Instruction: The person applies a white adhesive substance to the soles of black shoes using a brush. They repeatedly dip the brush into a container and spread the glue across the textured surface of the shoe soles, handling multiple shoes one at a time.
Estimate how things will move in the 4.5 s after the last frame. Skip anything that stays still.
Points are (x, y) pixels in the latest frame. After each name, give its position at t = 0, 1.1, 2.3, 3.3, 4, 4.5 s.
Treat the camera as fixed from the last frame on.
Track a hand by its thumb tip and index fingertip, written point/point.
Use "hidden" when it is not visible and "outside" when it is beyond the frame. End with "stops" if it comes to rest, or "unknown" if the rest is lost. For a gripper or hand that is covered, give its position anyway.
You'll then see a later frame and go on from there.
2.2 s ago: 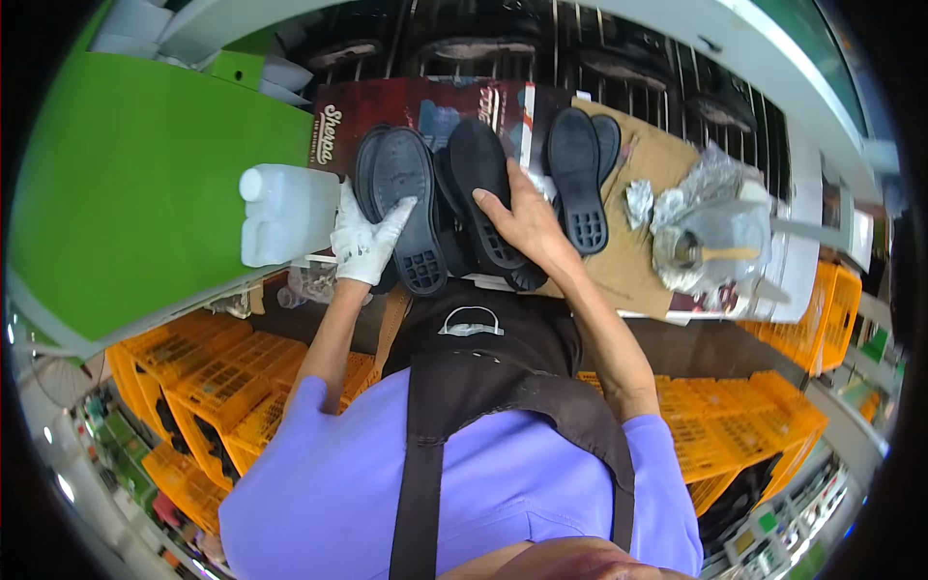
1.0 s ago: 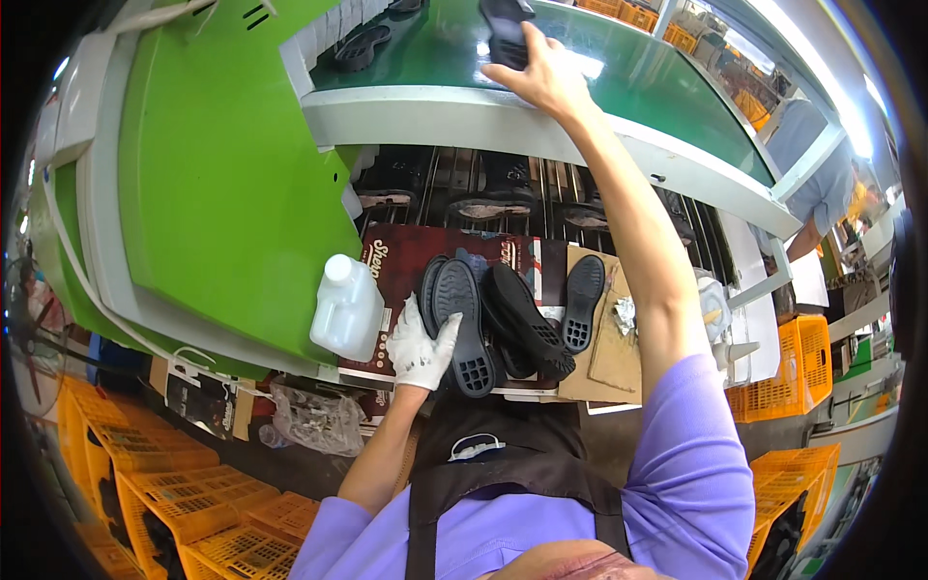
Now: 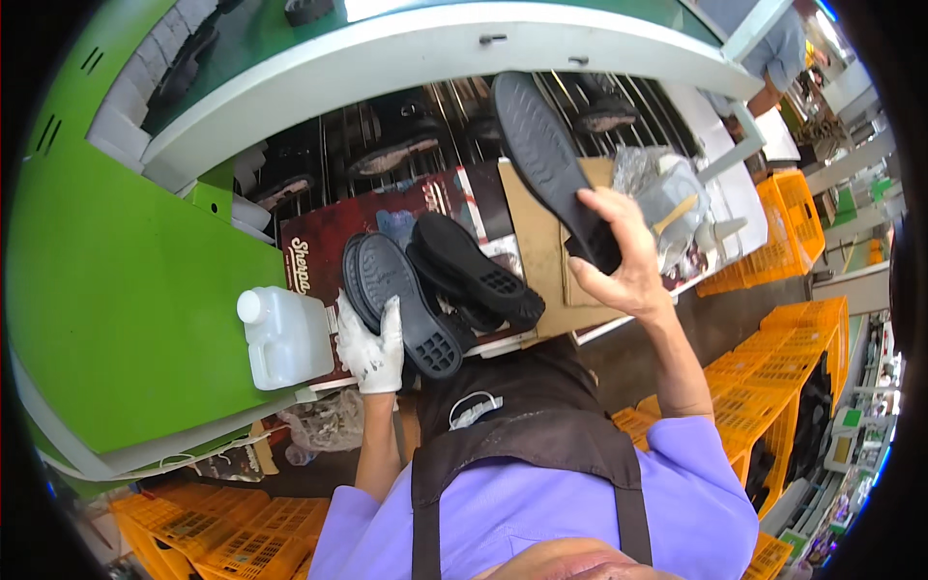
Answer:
black shoe sole: (467, 264) (467, 264) (549, 245) (563, 215) (595, 235) (594, 240)
wooden-handled glue brush: (671, 217) (671, 217) (673, 246) (704, 254) (691, 250) (665, 263)
left hand: (393, 304)/(338, 295) (427, 296)/(382, 276) (551, 256)/(563, 251) (618, 242)/(581, 182) (645, 269)/(630, 198) (636, 261)/(633, 222)
right hand: (584, 253)/(591, 187) (694, 201)/(691, 189) (665, 239)/(668, 245) (709, 257)/(706, 253) (686, 275)/(691, 245) (656, 293)/(661, 255)

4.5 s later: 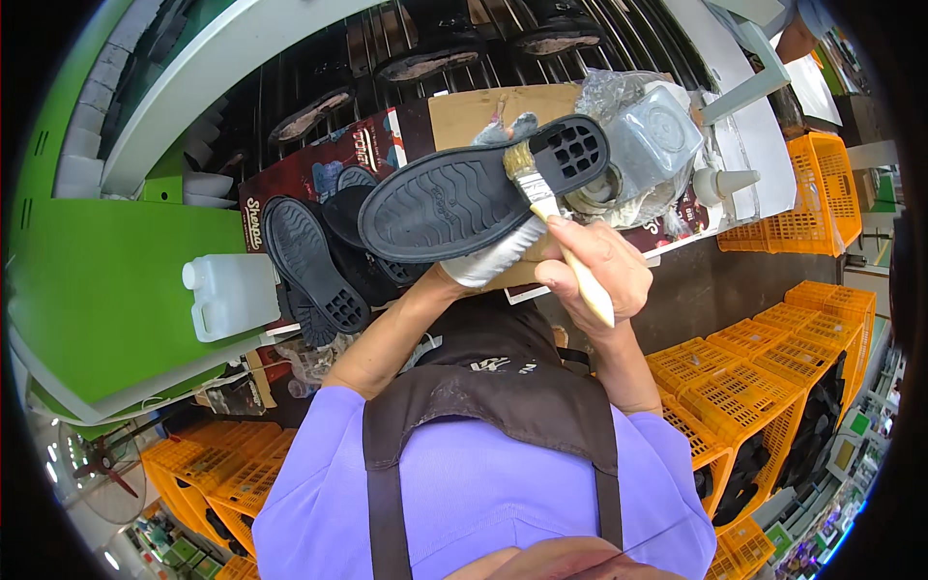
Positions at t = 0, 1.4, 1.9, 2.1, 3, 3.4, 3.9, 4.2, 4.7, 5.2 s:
black shoe sole: (483, 191) (502, 219) (514, 238) (507, 241) (474, 215) (462, 206) (473, 228) (472, 254) (492, 276) (427, 204)
wooden-handled glue brush: (557, 229) (522, 240) (567, 179) (566, 177) (529, 227) (527, 253) (518, 260) (513, 251) (519, 250) (588, 174)
left hand: (542, 218)/(536, 166) (540, 294)/(539, 279) (509, 309)/(524, 285) (493, 289)/(516, 260) (423, 210)/(479, 208) (425, 196)/(468, 189) (441, 211)/(472, 196) (455, 221)/(488, 241) (465, 249)/(494, 247) (459, 230)/(468, 190)
right hand: (532, 274)/(557, 217) (513, 281)/(517, 229) (575, 190)/(560, 173) (573, 184)/(561, 169) (528, 241)/(517, 222) (527, 266)/(515, 250) (532, 276)/(511, 259) (532, 260)/(508, 247) (541, 251)/(519, 249) (638, 175)/(594, 164)

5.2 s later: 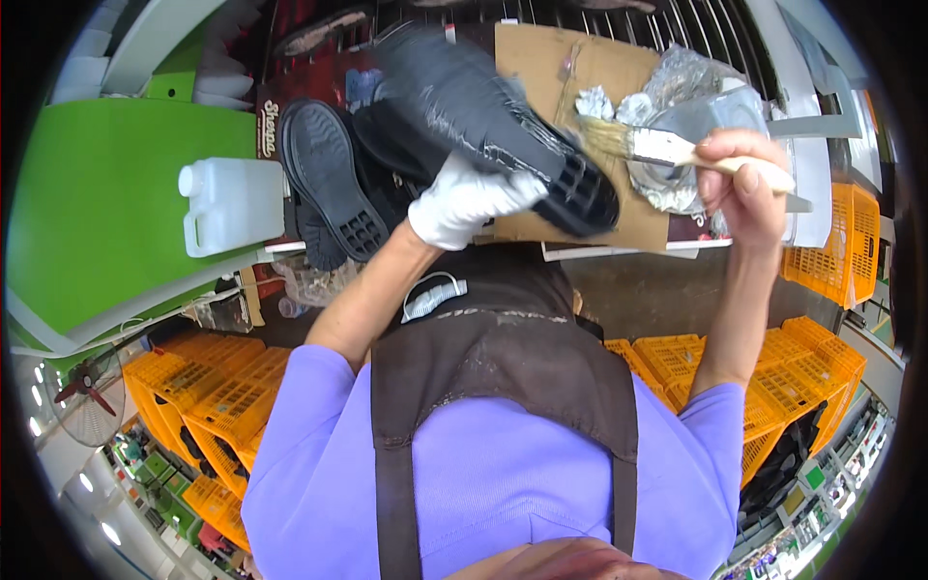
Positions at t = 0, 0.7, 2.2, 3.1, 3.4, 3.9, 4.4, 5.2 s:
black shoe sole: (493, 130) (492, 159) (533, 207) (500, 162) (509, 175) (508, 166) (509, 173) (515, 145)
wooden-handled glue brush: (684, 152) (572, 208) (554, 163) (549, 215) (606, 139) (579, 171) (620, 123) (589, 144)
left hand: (530, 168)/(542, 127) (570, 191)/(549, 103) (553, 282)/(582, 236) (424, 123)/(508, 135) (438, 132)/(525, 155) (444, 134)/(519, 147) (445, 146)/(521, 167) (484, 153)/(511, 137)
right hand: (747, 176)/(699, 145) (564, 282)/(576, 189) (560, 180)/(541, 168) (576, 249)/(549, 231) (612, 161)/(598, 137) (577, 194)/(574, 169) (614, 134)/(609, 116) (602, 126)/(579, 141)

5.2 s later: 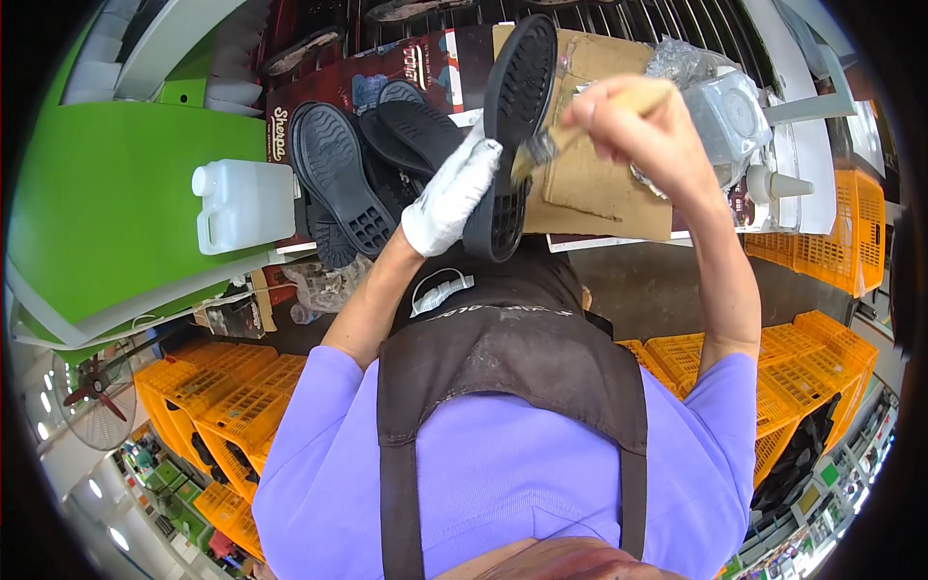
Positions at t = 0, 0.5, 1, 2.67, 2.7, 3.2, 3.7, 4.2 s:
black shoe sole: (512, 138) (493, 131) (491, 128) hidden hidden hidden hidden hidden
black shoe sole: (415, 135) (415, 135) (415, 135) (346, 117) (347, 119) (321, 90) (509, 102) (531, 109)
wooden-handled glue brush: (580, 128) (546, 228) (649, 167) (683, 164) (682, 163) (705, 177) (696, 186) (714, 184)
left hand: (483, 145)/(509, 130) (442, 112)/(506, 111) (444, 113)/(505, 107) (303, 143)/(284, 123) (305, 155)/(286, 134) (361, 175)/(345, 119) (440, 105)/(509, 111) (497, 98)/(535, 82)
right hand: (591, 109)/(571, 126) (564, 246)/(546, 230) (668, 203)/(655, 174) (676, 152)/(682, 150) (671, 151)/(677, 149) (694, 161)/(692, 165) (687, 188)/(686, 179) (717, 188)/(711, 181)

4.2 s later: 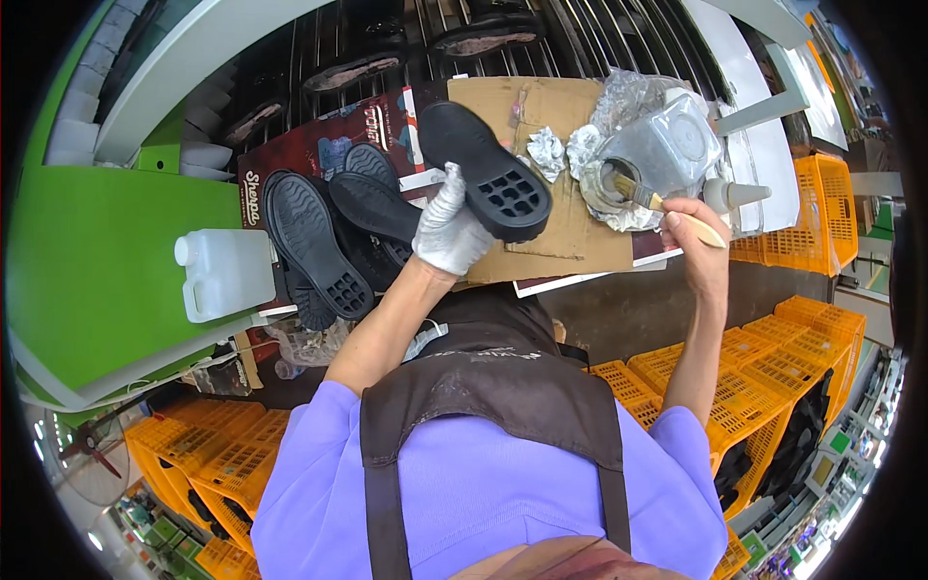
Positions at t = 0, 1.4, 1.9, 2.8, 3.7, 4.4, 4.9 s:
black shoe sole: (484, 170) (485, 207) (498, 207) (523, 223) (523, 252) (502, 232) (491, 223)
wooden-handled glue brush: (667, 210) (579, 254) (545, 264) (537, 272) (559, 212) (567, 178) (547, 213)
left hand: (452, 164)/(487, 141) (461, 165)/(522, 148) (514, 186)/(527, 157) (542, 280)/(550, 263) (511, 319)/(529, 292) (474, 249)/(509, 246) (438, 212)/(496, 214)
right hand: (671, 214)/(665, 208) (549, 318)/(581, 240) (508, 313)/(544, 251) (517, 328)/(529, 254) (550, 228)/(547, 196) (555, 181)/(550, 166) (539, 218)/(528, 196)

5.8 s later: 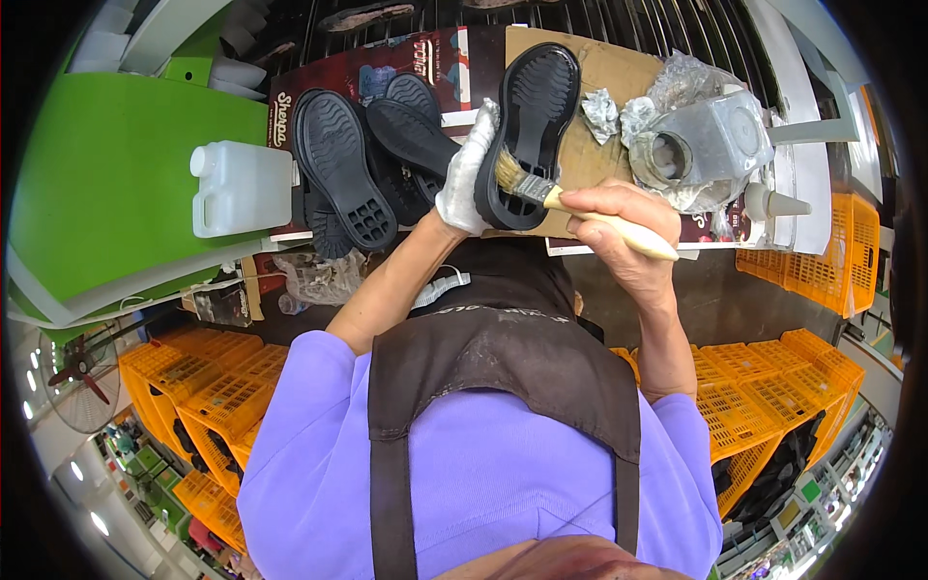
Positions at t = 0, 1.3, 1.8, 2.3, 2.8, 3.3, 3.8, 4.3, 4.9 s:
black shoe sole: (528, 138) (540, 223) (529, 216) (481, 138) (509, 163) (526, 174) (544, 196) (544, 198) (499, 140)
wooden-handled glue brush: (583, 209) (552, 205) (606, 211) (654, 179) (569, 205) (530, 195) (558, 157) (570, 164) (550, 164)
left hand: (482, 110)/(539, 122) (522, 257)/(558, 214) (535, 171)/(546, 207) (533, 184)/(548, 166) (580, 201)/(565, 116) (559, 232)/(567, 213) (573, 259)/(592, 225) (550, 277)/(582, 240) (435, 131)/(503, 133)
right hand: (570, 233)/(571, 198) (586, 238)/(554, 215) (619, 239)/(601, 222) (715, 209)/(659, 162) (549, 239)/(564, 182) (500, 227)/(512, 185) (543, 179)/(536, 158) (571, 182)/(566, 175) (545, 187)/(535, 158)

